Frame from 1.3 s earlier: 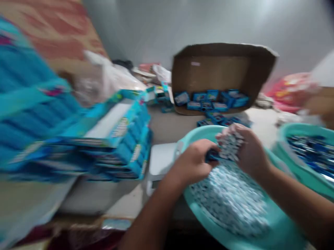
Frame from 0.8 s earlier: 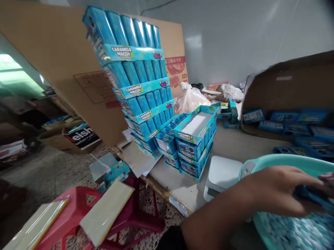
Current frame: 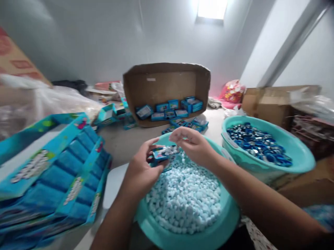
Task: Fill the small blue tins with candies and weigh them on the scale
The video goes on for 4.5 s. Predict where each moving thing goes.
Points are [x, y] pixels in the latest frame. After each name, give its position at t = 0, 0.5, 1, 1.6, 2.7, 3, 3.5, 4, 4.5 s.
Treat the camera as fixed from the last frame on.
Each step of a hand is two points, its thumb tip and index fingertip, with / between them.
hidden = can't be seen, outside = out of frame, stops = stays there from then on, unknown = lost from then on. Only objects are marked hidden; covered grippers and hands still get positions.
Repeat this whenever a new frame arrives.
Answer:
small blue candy tin: [163, 156] [162, 157] [162, 155] [159, 154] [112, 160] [118, 171] [119, 174] stops
left hand: [168, 159]/[158, 139] [169, 160]/[155, 137] [168, 158]/[155, 138] [165, 156]/[154, 139] [116, 154]/[99, 137] [124, 166]/[118, 152] [97, 153]/[96, 151] [103, 152]/[101, 150] [94, 149]/[109, 149]
right hand: [173, 138]/[171, 140] [167, 158]/[160, 154] [176, 154]/[173, 147] [174, 156]/[169, 148] [158, 169]/[161, 157] [161, 183]/[160, 163] [169, 183]/[167, 178] [168, 172]/[164, 170] [124, 157]/[120, 155]

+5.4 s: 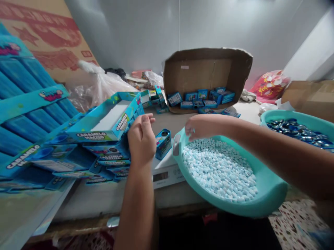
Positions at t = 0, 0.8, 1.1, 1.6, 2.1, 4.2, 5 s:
left hand: [145, 116]/[153, 117] [148, 115]/[158, 119] [152, 117]/[158, 122] [153, 117]/[158, 123] [152, 117]/[158, 122] [224, 184]/[223, 168] [212, 185]/[217, 187]
right hand: [188, 141]/[186, 138] [210, 171]/[209, 173] [204, 155]/[203, 158] [169, 130]/[168, 133] [178, 126]/[177, 129] unknown

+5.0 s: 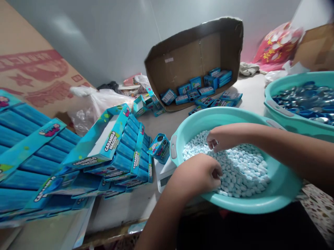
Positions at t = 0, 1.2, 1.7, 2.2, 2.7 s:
small blue candy tin: [160, 149] [160, 149] [160, 149] [141, 134] [98, 101]
left hand: [216, 181]/[223, 181] [219, 164]/[218, 152] [252, 203]/[234, 202] [169, 140]/[162, 128] [100, 105]/[95, 61]

